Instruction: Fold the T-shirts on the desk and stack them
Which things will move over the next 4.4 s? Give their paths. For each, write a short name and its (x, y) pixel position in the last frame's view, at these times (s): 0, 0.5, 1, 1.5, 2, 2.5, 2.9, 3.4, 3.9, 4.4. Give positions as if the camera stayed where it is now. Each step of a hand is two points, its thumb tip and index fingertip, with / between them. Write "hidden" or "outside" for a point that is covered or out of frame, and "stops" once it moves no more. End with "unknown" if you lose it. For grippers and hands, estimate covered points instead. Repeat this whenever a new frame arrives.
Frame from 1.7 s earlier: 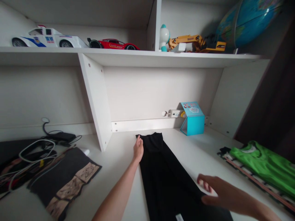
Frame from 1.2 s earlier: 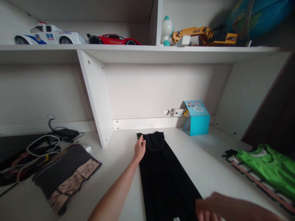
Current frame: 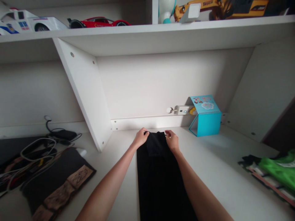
black T-shirt with white lettering: (161, 177) (161, 178) (168, 181) outside outside hidden (167, 200) (166, 198) (202, 183) (187, 206)
left hand: (148, 134)/(148, 134) (144, 141)/(144, 137) (158, 151)/(154, 141) (164, 158)/(158, 146) outside outside (145, 160)/(148, 158) (146, 159)/(147, 155) (144, 149)/(155, 134) outside
right hand: (163, 134)/(165, 132) (159, 141)/(160, 136) (160, 143)/(161, 136) outside unknown

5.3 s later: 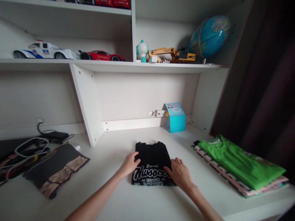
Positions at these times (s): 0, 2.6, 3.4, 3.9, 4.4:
black T-shirt with white lettering: (153, 164) (212, 149) stops
dark gray CHINA print T-shirt: (58, 169) (95, 173) (129, 187) (140, 169) (148, 155)
left hand: (139, 159)/(139, 153) (88, 172)/(88, 170) (109, 193)/(108, 193) unknown
right hand: (167, 166)/(170, 164) (155, 163)/(152, 160) (156, 172)/(155, 175) unknown

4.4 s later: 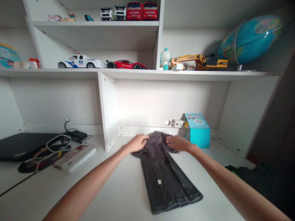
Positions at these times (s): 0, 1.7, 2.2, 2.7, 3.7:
dark gray CHINA print T-shirt: (166, 172) (169, 182) (159, 142) (162, 178) (157, 173)
left hand: (145, 141)/(150, 139) outside/(100, 220) (121, 107)/(120, 106) (121, 215)/(127, 216) (127, 145)/(127, 142)

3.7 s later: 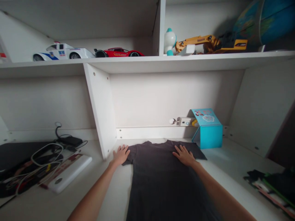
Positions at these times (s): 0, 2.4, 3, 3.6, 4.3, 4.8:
dark gray CHINA print T-shirt: (166, 181) (183, 188) (185, 188) (180, 199) (180, 199) (176, 198)
left hand: (129, 150)/(128, 146) (158, 159)/(157, 152) (156, 155)/(157, 150) (155, 156)/(155, 148) (156, 156)/(157, 152) (157, 157)/(157, 152)
right hand: (174, 151)/(176, 144) (185, 197)/(178, 180) (193, 150)/(196, 150) (174, 170)/(172, 159) outside outside/(202, 202)

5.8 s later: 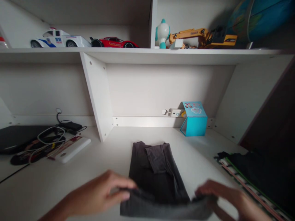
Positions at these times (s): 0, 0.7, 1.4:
dark gray CHINA print T-shirt: (157, 183) (155, 164) (156, 164)
left hand: (123, 192)/(130, 184) (136, 145)/(137, 142) (128, 134)/(135, 128)
right hand: (206, 204)/(192, 186) (167, 143)/(168, 143) (170, 198)/(161, 183)

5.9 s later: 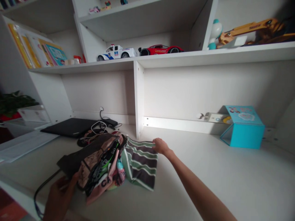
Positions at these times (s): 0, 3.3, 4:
black T-shirt with white lettering: (98, 169) (101, 160) (101, 160)
dark gray CHINA print T-shirt: (85, 158) (108, 151) (108, 151)
pink T-shirt: (105, 184) (107, 175) (107, 175)
green and gray striped T-shirt: (140, 161) (222, 193) (206, 179)
left hand: (77, 174)/(71, 176) (202, 179)/(203, 176) (153, 136)/(153, 134)

